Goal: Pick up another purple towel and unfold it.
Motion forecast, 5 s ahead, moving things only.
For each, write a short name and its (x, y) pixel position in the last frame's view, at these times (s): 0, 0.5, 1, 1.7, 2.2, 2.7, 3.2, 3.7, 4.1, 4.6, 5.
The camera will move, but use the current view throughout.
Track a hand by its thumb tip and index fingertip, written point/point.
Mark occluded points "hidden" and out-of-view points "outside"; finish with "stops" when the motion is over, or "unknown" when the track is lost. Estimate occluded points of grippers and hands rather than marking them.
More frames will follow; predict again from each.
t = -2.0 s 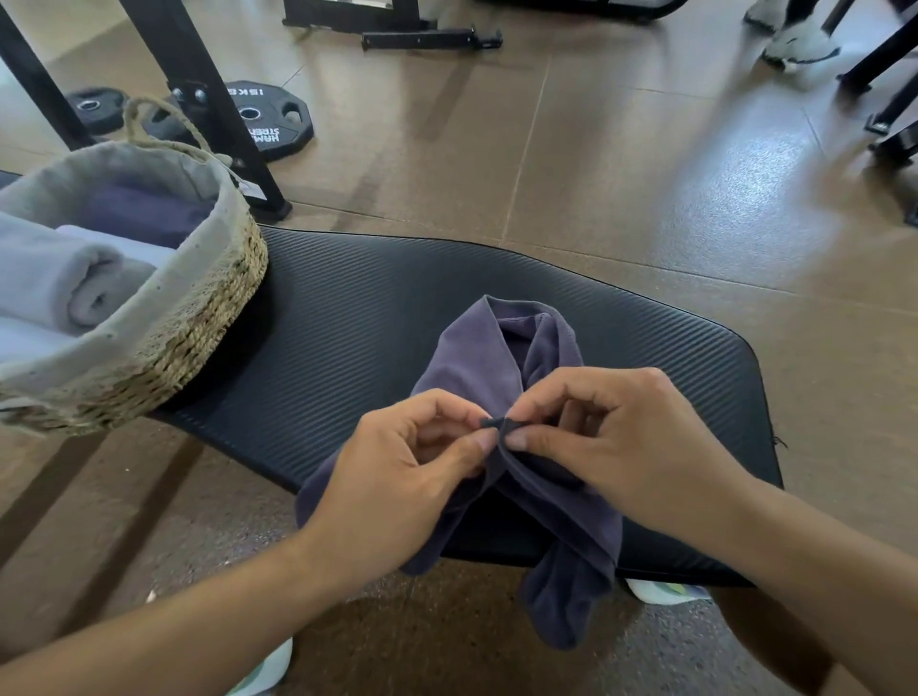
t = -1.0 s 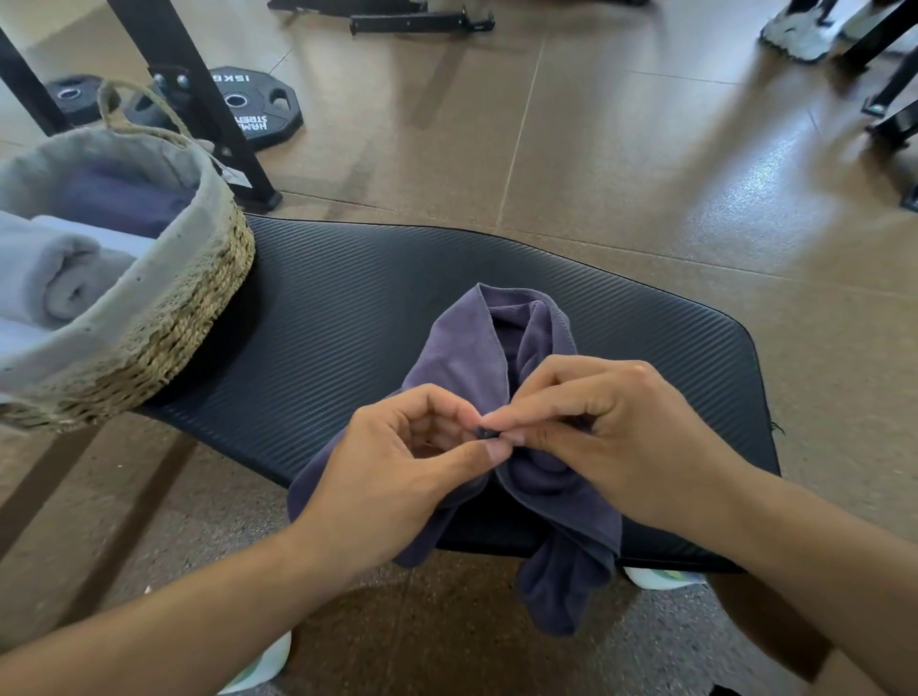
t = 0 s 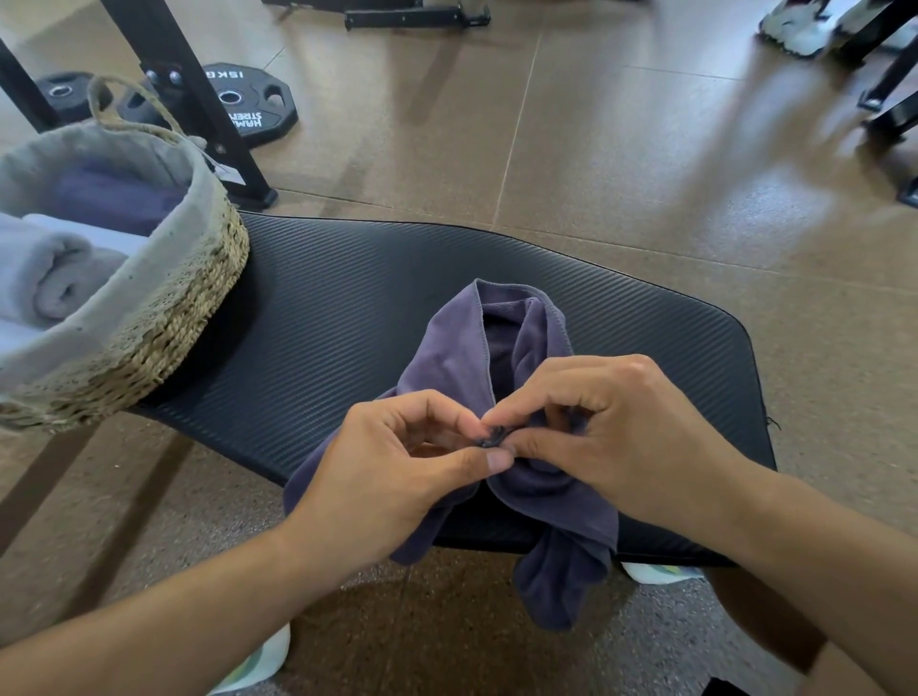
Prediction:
purple towel: (516, 474) (491, 429) (445, 434) (429, 435) (438, 432) (432, 442) (445, 451) (573, 482) (549, 337) outside (726, 363)
left hand: (509, 465)/(494, 439) (441, 409)/(413, 402) (336, 331)/(306, 327) (279, 298)/(264, 295) (295, 298)/(284, 288) (287, 306)/(292, 307) (271, 307)/(280, 315) (296, 230)/(310, 228) (323, 97)/(331, 107) outside outside
right hand: (498, 448)/(485, 425) (588, 315)/(558, 293) (571, 396)/(595, 352) (630, 403)/(664, 391) (656, 373)/(651, 358) (634, 395)/(631, 388) (706, 290)/(709, 356) (821, 228)/(794, 252) (802, 57)/(805, 109) outside unknown

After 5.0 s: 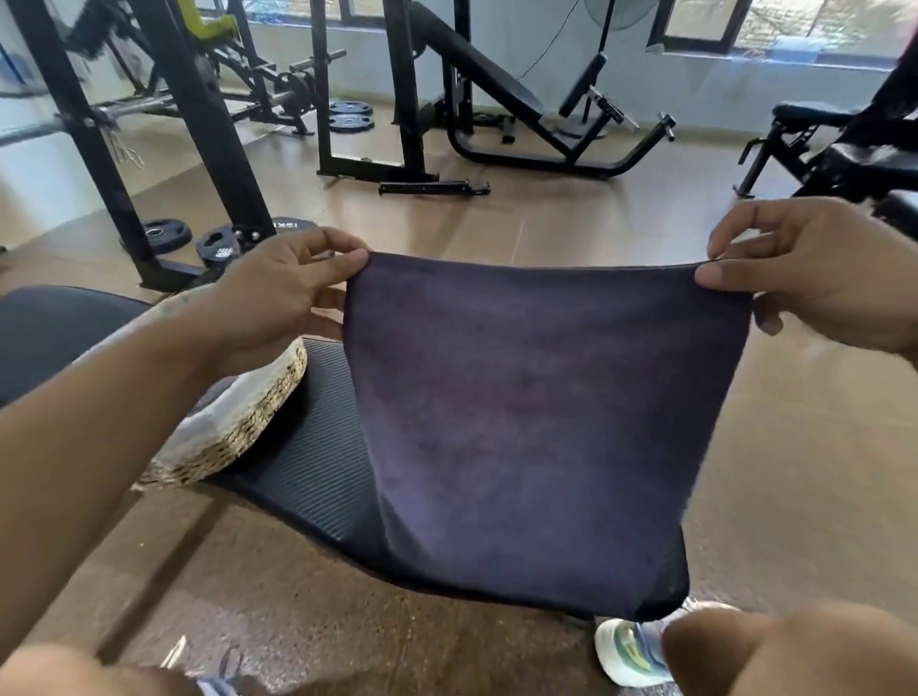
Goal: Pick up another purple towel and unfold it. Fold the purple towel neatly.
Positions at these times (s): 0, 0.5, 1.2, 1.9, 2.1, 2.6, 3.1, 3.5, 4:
purple towel: (534, 431) (503, 497) (500, 449) (503, 462) (505, 462) (501, 458) stops
left hand: (368, 253)/(370, 259) (409, 361)/(412, 365) (407, 483)/(394, 479) (426, 513)/(403, 533) (421, 518)/(403, 530) (398, 508)/(377, 503) (376, 517)/(371, 499) (413, 456)/(416, 444) (432, 407)/(427, 378)
right hand: (697, 276)/(707, 264) (585, 377)/(585, 376) (459, 507)/(452, 487) (430, 556)/(423, 528) (430, 553)/(423, 526) (431, 577)/(416, 501) (440, 575)/(428, 489) (445, 563)/(428, 494) (515, 494)/(507, 440)

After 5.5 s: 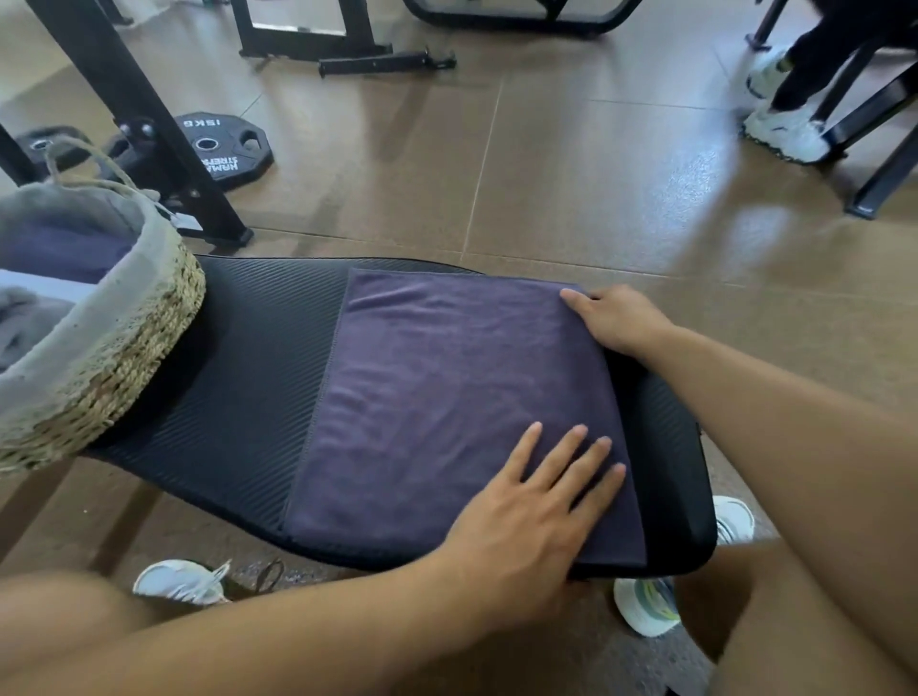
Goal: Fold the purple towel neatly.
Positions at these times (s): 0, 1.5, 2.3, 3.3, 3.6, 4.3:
purple towel: (466, 409) (477, 481) (455, 452) (456, 274) (466, 391) (478, 409)
left hand: (578, 553)/(610, 460) (310, 404)/(330, 429) (312, 434)/(284, 411) (323, 312)/(261, 300) (326, 453)/(304, 414) (430, 399)/(427, 350)
right hand: (559, 289)/(571, 320) (643, 432)/(680, 425) (550, 358)/(558, 342) (627, 263)/(653, 241) (625, 420)/(623, 395) (538, 386)/(519, 348)

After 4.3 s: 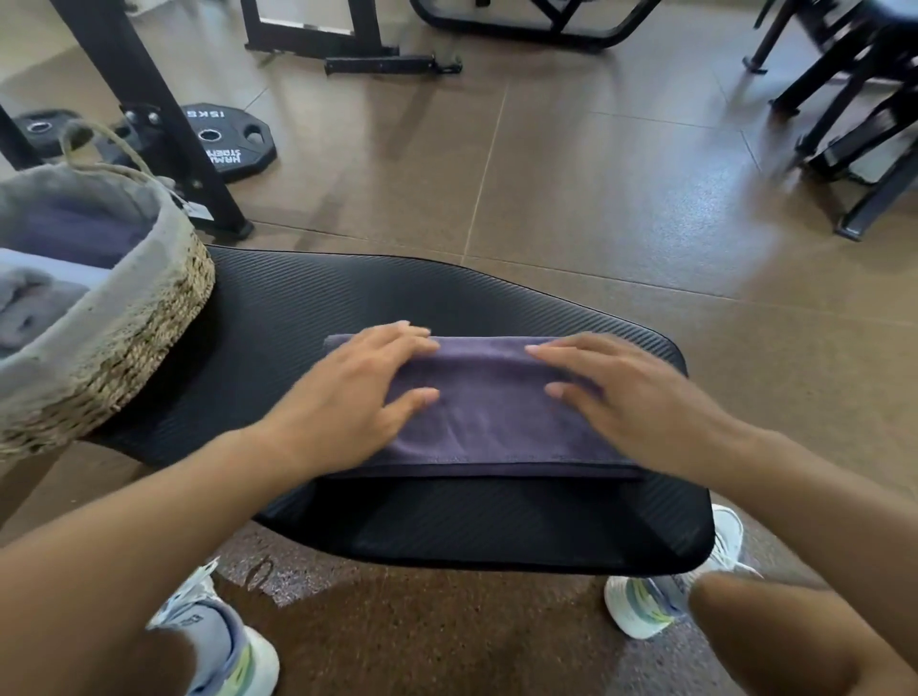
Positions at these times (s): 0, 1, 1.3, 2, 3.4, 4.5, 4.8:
purple towel: (488, 406) (489, 406) (502, 403) (488, 414) (441, 409) (471, 409) (487, 410)
left hand: (441, 395)/(438, 347) (504, 422)/(484, 332) (515, 427)/(499, 342) (431, 334)/(439, 332) (404, 363)/(409, 308) (444, 406)/(404, 334) (456, 393)/(409, 335)
right hand: (547, 385)/(529, 349) (568, 364)/(613, 373) (579, 355)/(594, 371) (505, 328)/(523, 323) (421, 411)/(441, 328) (497, 379)/(536, 371) (508, 420)/(538, 406)

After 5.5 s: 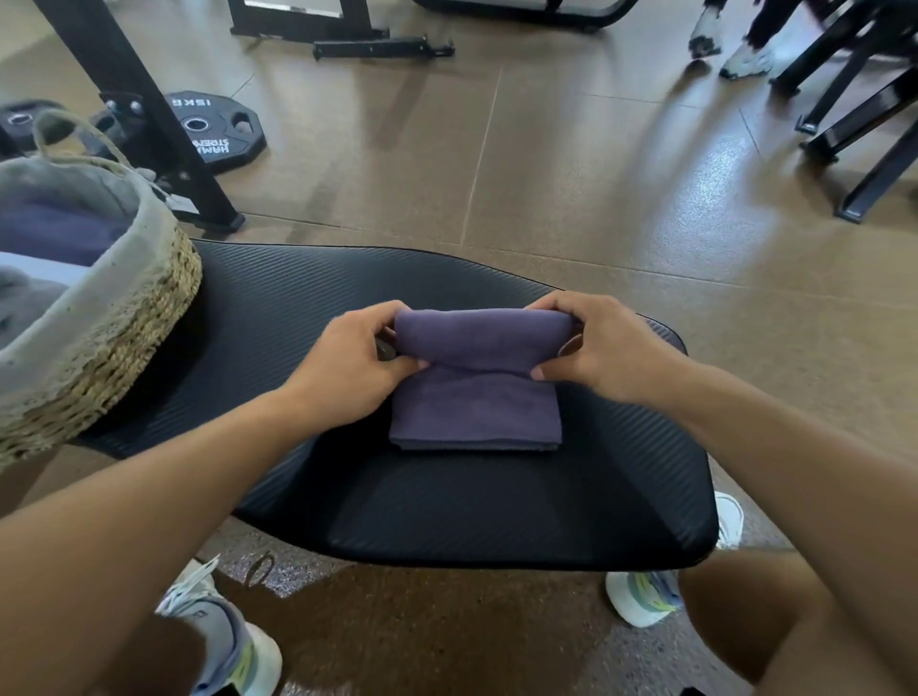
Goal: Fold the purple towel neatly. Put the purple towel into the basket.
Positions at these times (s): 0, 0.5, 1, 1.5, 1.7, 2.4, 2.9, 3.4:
purple towel: (478, 377) (463, 392) (461, 392) (460, 425) (436, 465) (128, 278) (3, 219) outside
left hand: (420, 361)/(420, 349) (350, 390)/(406, 376) (434, 386)/(420, 361) (459, 392)/(429, 391) (486, 433)/(457, 410) (70, 205)/(75, 200) (69, 307)/outside (95, 301)/outside
right hand: (534, 379)/(522, 333) (533, 373)/(536, 381) (503, 398)/(507, 344) (502, 383)/(498, 364) (472, 390)/(462, 346) (175, 252)/(121, 197) (2, 180)/(38, 200) outside/(1, 167)

